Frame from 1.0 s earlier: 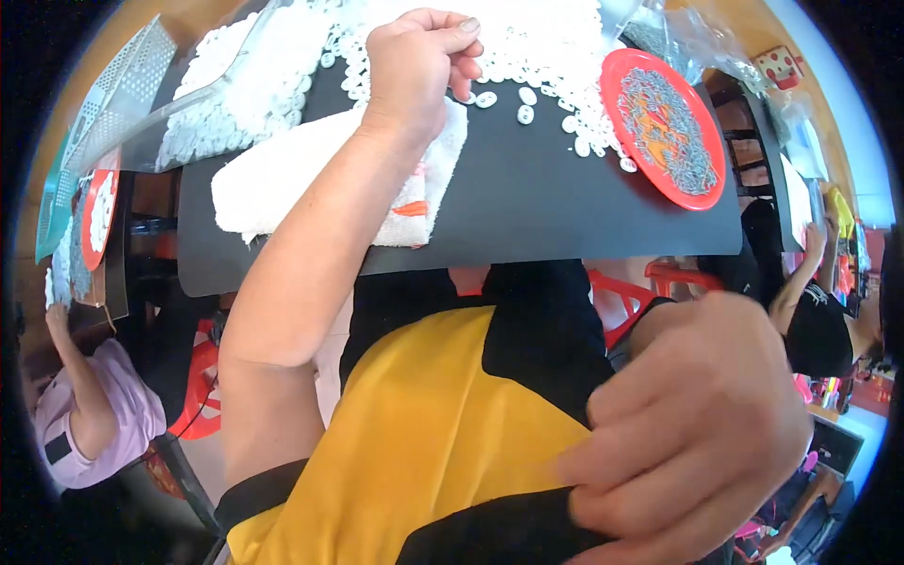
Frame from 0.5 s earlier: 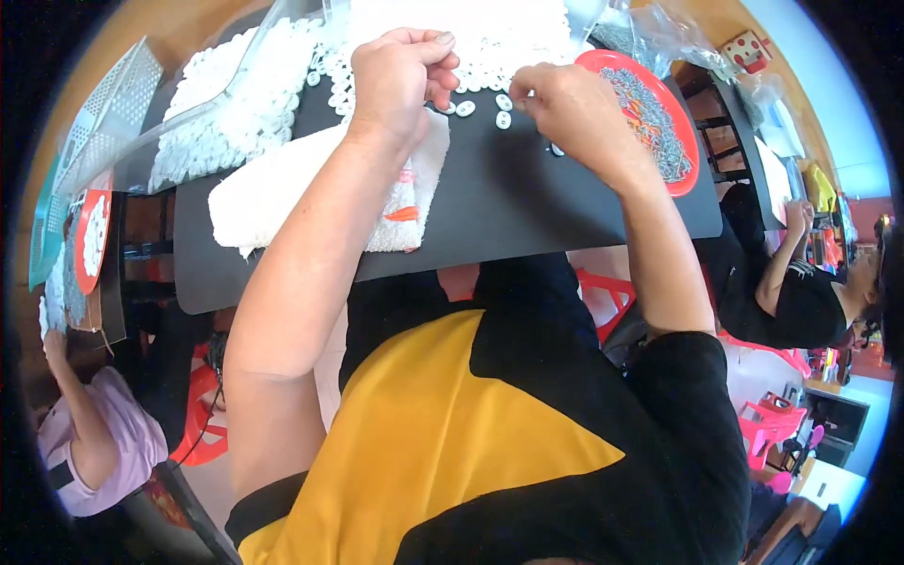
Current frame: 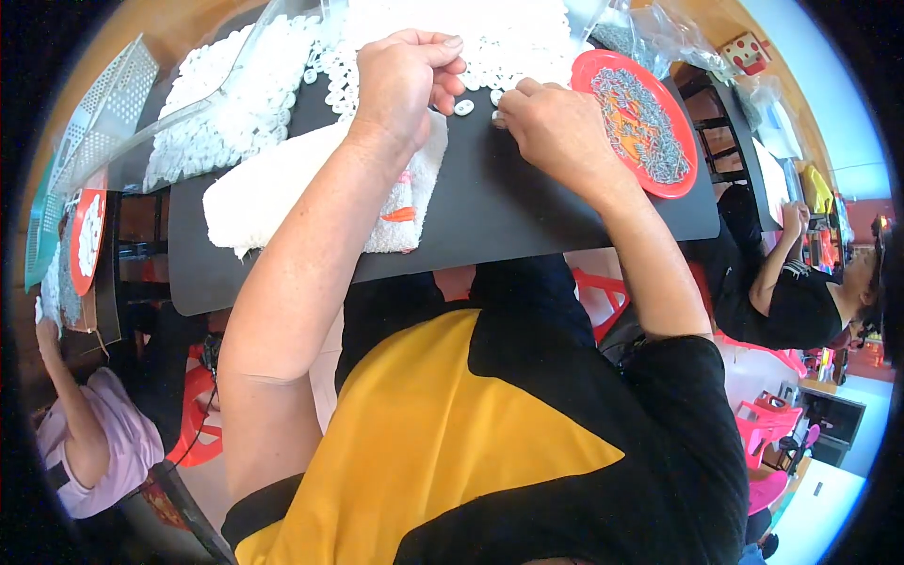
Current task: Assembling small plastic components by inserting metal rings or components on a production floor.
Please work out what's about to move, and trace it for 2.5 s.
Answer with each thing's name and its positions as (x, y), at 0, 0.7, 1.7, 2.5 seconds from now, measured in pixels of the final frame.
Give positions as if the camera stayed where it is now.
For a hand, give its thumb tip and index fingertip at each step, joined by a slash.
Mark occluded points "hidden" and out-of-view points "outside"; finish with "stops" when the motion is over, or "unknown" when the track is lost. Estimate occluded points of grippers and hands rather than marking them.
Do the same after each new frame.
small white oval plastic piece: (499, 119) (475, 121) (475, 125) (468, 110)
right hand: (507, 118)/(516, 112) (499, 113)/(484, 105) (491, 123)/(482, 113) (476, 116)/(476, 108)

